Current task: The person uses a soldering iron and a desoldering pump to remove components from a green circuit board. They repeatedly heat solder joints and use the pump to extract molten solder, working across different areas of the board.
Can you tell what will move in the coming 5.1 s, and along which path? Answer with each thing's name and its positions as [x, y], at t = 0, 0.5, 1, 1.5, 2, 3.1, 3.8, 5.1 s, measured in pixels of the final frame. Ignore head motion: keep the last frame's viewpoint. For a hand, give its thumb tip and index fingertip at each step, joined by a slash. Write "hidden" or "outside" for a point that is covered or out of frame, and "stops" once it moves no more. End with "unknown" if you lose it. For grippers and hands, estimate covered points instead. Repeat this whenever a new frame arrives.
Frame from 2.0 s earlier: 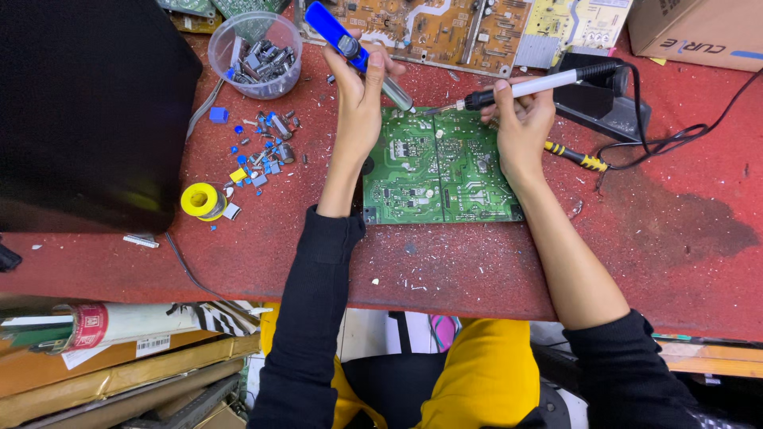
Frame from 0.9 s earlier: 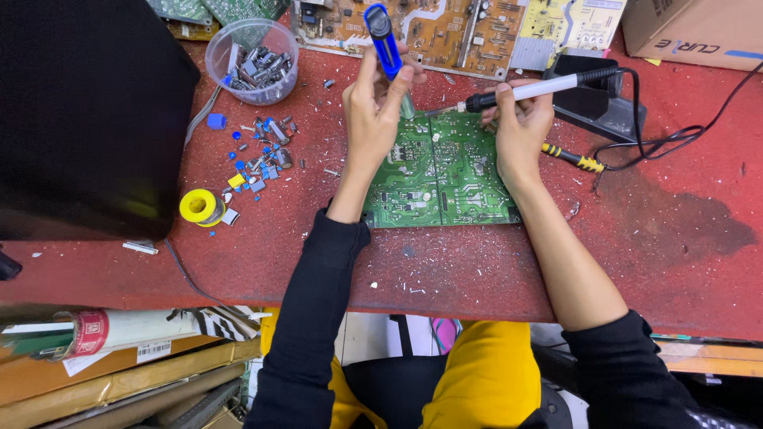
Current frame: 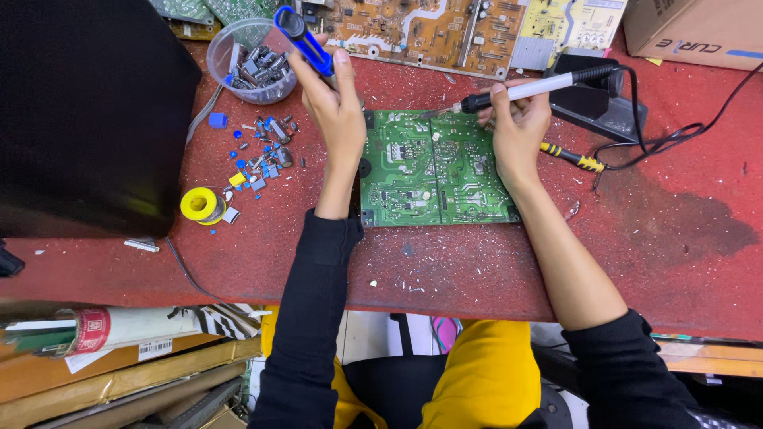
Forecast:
blue and silver desoldering pump: [317, 57] [318, 57] [319, 57] [320, 58] [317, 56] [318, 57] [318, 58] [297, 69]
white and black soldering iron: [522, 91] [515, 100] [518, 95] [510, 107] [509, 106] [510, 107] [514, 105] [519, 99]
left hand: [337, 56]/[326, 45] [338, 57]/[327, 46] [338, 56]/[327, 47] [340, 56]/[330, 48] [337, 55]/[330, 47] [338, 55]/[328, 48] [337, 56]/[330, 48] [275, 56]/[305, 67]
right hand: [499, 83]/[505, 89] [484, 95]/[495, 94] [481, 94]/[501, 92] [471, 104]/[490, 102] [477, 96]/[488, 96] [476, 102]/[490, 104] [481, 98]/[494, 100] [486, 93]/[503, 94]

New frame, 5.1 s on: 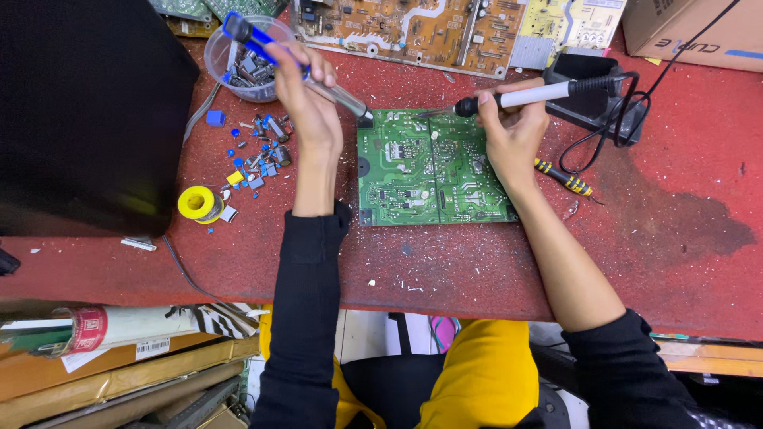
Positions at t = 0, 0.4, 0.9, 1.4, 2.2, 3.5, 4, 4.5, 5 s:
blue and silver desoldering pump: [296, 67] [280, 81] [334, 56] [374, 70] [393, 81] [311, 67] [312, 66] [315, 65] [319, 66]
left hand: [274, 53]/[304, 65] [240, 53]/[270, 61] [349, 53]/[330, 23] [394, 71]/[382, 51] [413, 85]/[413, 79] [330, 61]/[306, 47] [331, 61]/[312, 47] [333, 59]/[319, 48] [338, 61]/[324, 51]
right hand: [486, 92]/[503, 93] [485, 92]/[503, 93] [502, 85]/[516, 88] [505, 84]/[520, 89] [504, 85]/[518, 87] [488, 92]/[501, 95] [496, 89]/[508, 92] [488, 93]/[503, 94] [480, 98]/[495, 98]

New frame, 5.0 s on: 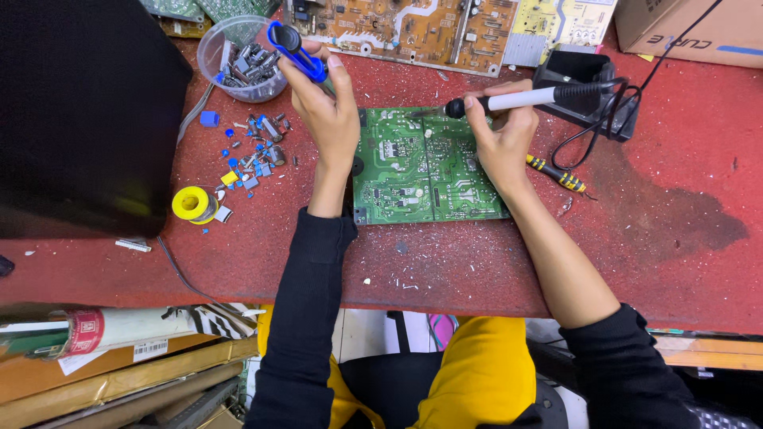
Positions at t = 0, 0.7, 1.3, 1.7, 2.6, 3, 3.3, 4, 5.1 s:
blue and silver desoldering pump: [311, 66] [315, 66] [306, 64] [281, 72] [299, 58] [355, 67] [370, 71] [361, 67] [326, 58]
white and black soldering iron: [508, 101] [510, 100] [495, 116] [510, 94] [509, 99] [519, 97] [522, 96] [521, 95] [508, 100]
left hand: [330, 61]/[315, 50] [332, 63]/[320, 52] [337, 59]/[314, 51] [281, 75]/[313, 94] [324, 51]/[305, 35] [380, 65]/[369, 54] [393, 73]/[382, 54] [378, 66]/[380, 59] [342, 53]/[329, 46]
right hand: [472, 95]/[487, 96] [471, 96]/[494, 97] [456, 110]/[469, 105] [474, 91]/[494, 89] [474, 93]/[492, 94] [488, 85]/[503, 90] [492, 84]/[507, 89] [491, 84]/[506, 89] [474, 91]/[492, 95]

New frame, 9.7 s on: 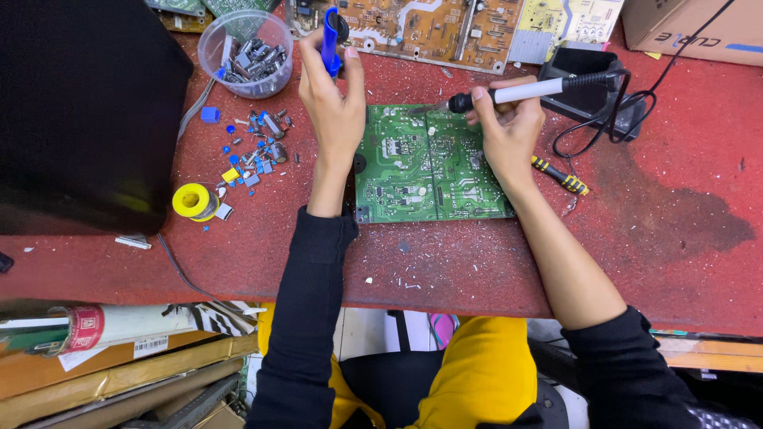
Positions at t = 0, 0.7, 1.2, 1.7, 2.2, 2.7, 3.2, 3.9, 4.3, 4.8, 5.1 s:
blue and silver desoldering pump: [333, 51] [336, 52] [339, 53] [341, 58] [290, 55] [312, 48] stops
white and black soldering iron: [513, 93] [506, 104] [509, 99] [502, 108] [510, 95] stops
left hand: [349, 52]/[335, 40] [351, 51]/[340, 40] [354, 51]/[344, 48] [389, 68]/[350, 73] [285, 52]/[281, 71] [331, 46]/[319, 35] [343, 49]/[327, 40] stops
right hand: [479, 90]/[496, 89] [467, 99]/[479, 98] [467, 96]/[489, 94] [458, 104]/[465, 100] [474, 93]/[493, 88] [474, 91]/[492, 89] [477, 88]/[494, 90] [476, 91]/[490, 92] stops

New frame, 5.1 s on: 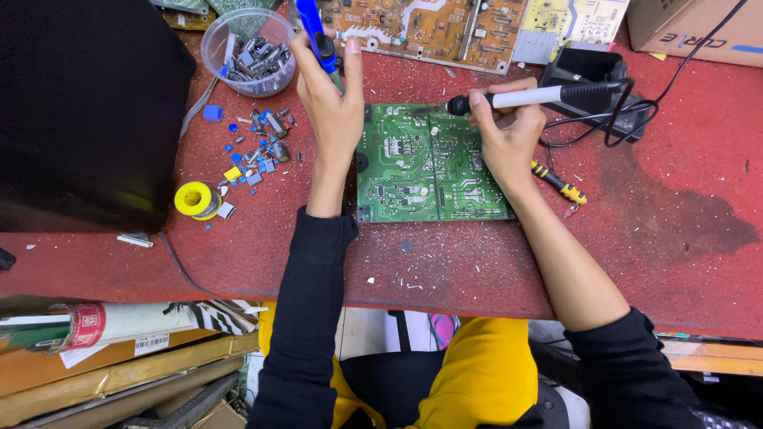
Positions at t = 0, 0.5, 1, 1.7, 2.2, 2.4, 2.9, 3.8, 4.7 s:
blue and silver desoldering pump: [322, 46] [321, 46] [321, 46] [321, 46] [323, 46] [324, 47] [325, 47] [319, 44] [283, 60]
left hand: [349, 45]/[329, 38] [349, 45]/[329, 40] [349, 45]/[328, 40] [348, 45]/[328, 38] [348, 45]/[328, 39] [349, 46]/[329, 39] [350, 46]/[331, 39] [344, 44]/[326, 42] [288, 37]/[281, 28]

